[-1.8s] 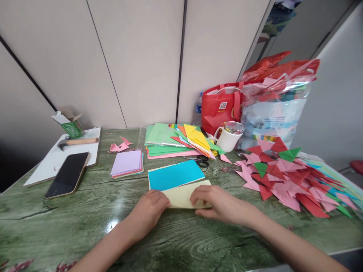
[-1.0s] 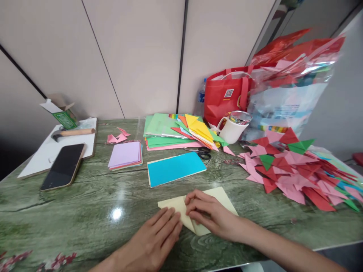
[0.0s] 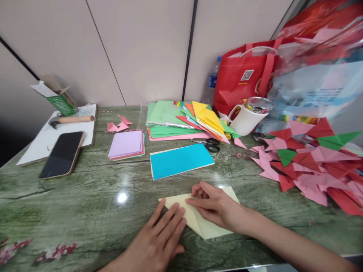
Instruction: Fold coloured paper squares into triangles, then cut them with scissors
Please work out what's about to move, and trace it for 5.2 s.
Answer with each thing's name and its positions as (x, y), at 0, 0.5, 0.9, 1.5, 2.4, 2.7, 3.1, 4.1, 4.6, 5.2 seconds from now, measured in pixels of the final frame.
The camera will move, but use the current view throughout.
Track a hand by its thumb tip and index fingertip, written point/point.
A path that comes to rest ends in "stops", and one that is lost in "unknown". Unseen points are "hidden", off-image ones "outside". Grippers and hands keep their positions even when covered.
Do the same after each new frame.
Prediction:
pale yellow paper sheet: (200, 214) (200, 213) (200, 214) (200, 212) (200, 213) (201, 213) (201, 213) (203, 216) (201, 221) (206, 225)
left hand: (183, 241)/(189, 222) (181, 246)/(189, 221) (176, 245)/(181, 219) (177, 246)/(182, 220) (177, 254)/(183, 220) (176, 257)/(183, 220) (177, 254)/(184, 219) outside/(193, 221) outside/(200, 233) outside/(201, 231)
right hand: (197, 207)/(184, 205) (199, 206)/(186, 205) (199, 208)/(187, 207) (199, 207)/(188, 207) (200, 206)/(189, 206) (200, 206)/(189, 207) (200, 206)/(189, 206) (198, 210)/(189, 207) (189, 210)/(187, 211) (184, 224)/(185, 226)

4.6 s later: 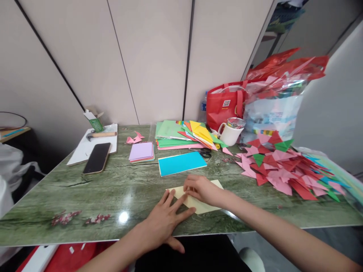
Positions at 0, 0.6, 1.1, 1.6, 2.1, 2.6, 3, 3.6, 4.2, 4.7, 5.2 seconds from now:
pale yellow paper sheet: (196, 201) (199, 204) (198, 202) (202, 193) (190, 190) (193, 191) stops
left hand: (183, 258)/(195, 210) (182, 256)/(195, 207) (189, 257)/(197, 207) (186, 248)/(196, 206) (169, 242)/(185, 205) (187, 194)/(187, 196) (185, 190)/(193, 180) (188, 193)/(197, 195) (190, 196)/(197, 200) stops
right hand: (187, 193)/(186, 194) (184, 203)/(184, 205) (172, 191)/(172, 187) (170, 179)/(169, 181) (207, 181)/(203, 173) (203, 186)/(203, 175) (206, 196)/(200, 187) (202, 194)/(197, 187) (201, 197)/(196, 189) stops

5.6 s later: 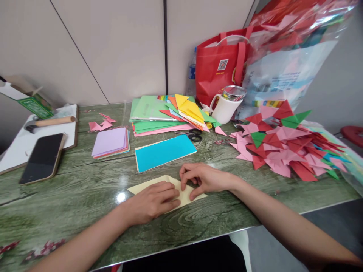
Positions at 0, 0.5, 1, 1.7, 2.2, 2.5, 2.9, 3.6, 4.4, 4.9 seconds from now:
left hand: (175, 206)/(180, 206) (178, 206)/(182, 206) (176, 205)/(182, 205) (176, 206)/(182, 205) (176, 206)/(184, 206) (175, 206)/(184, 206) (176, 207)/(184, 208) (171, 202)/(182, 209) (157, 199)/(184, 197) (162, 197)/(181, 188)
right hand: (187, 204)/(184, 192) (194, 199)/(196, 195) (200, 197)/(200, 195) (199, 197)/(201, 195) (199, 198)/(201, 196) (200, 198)/(200, 196) (203, 196)/(201, 197) (197, 198)/(181, 186) (217, 205)/(196, 190) (222, 207)/(204, 193)

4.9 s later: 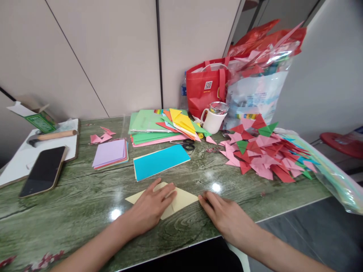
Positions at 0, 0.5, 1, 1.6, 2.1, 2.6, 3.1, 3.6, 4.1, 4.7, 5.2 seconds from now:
pale yellow paper sheet: (173, 201) (170, 202) (168, 163) (184, 124) stops
blue paper sheet: (162, 162) (162, 162) (162, 162) (162, 162) (163, 164) (176, 183) (178, 193) (180, 196) (183, 205) stops
left hand: (160, 203)/(178, 195) (163, 202)/(177, 190) (136, 170)/(140, 164) (144, 178)/(146, 174) (141, 176)/(146, 177) (156, 192)/(160, 194) (155, 215)/(164, 208) (160, 216)/(168, 207) (160, 218)/(171, 208) (164, 220)/(169, 208) (165, 223)/(169, 209)
right hand: (216, 212)/(199, 198) (194, 198)/(193, 196) (189, 161)/(191, 163) (195, 132)/(194, 119) (174, 151)/(170, 147) (162, 199)/(164, 198) (170, 198)/(170, 194) (169, 197)/(167, 199) (177, 195)/(168, 194) (179, 198)/(169, 200) (177, 198)/(170, 200)

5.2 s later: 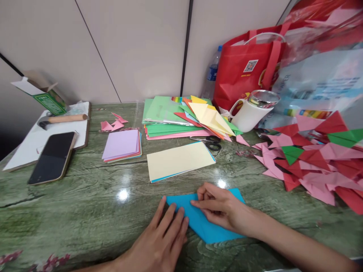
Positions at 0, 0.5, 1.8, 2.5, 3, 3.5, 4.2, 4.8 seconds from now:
left hand: (185, 241)/(190, 223) (184, 245)/(189, 224) (180, 246)/(190, 223) (183, 246)/(191, 221) (185, 246)/(191, 221) (180, 248)/(191, 222) (182, 242)/(182, 212) outside/(201, 234)
right hand: (200, 210)/(190, 210) (203, 209)/(192, 211) (204, 210)/(190, 210) (204, 209)/(189, 207) (203, 209)/(192, 210) (204, 209)/(191, 210) (203, 210)/(190, 209) (196, 222)/(191, 211)

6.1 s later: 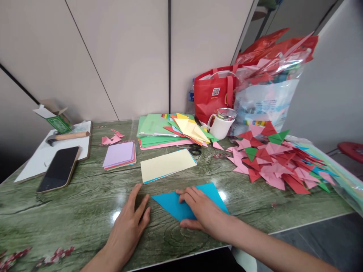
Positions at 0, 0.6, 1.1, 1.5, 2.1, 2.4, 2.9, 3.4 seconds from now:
blue paper sheet: (190, 206) (180, 192) (178, 201) stops
left hand: (147, 209)/(152, 196) (173, 206)/(168, 210) (173, 204)/(171, 206) (175, 205)/(176, 203) (177, 211)/(181, 203) (177, 211)/(180, 204) (172, 209)/(183, 211) (173, 210)/(183, 209)
right hand: (181, 228)/(180, 206) (199, 189)/(194, 176) (196, 191)/(189, 176) (194, 191)/(187, 180) (195, 209)/(186, 200) (192, 207)/(186, 199) (191, 204)/(186, 201) (191, 207)/(176, 191)

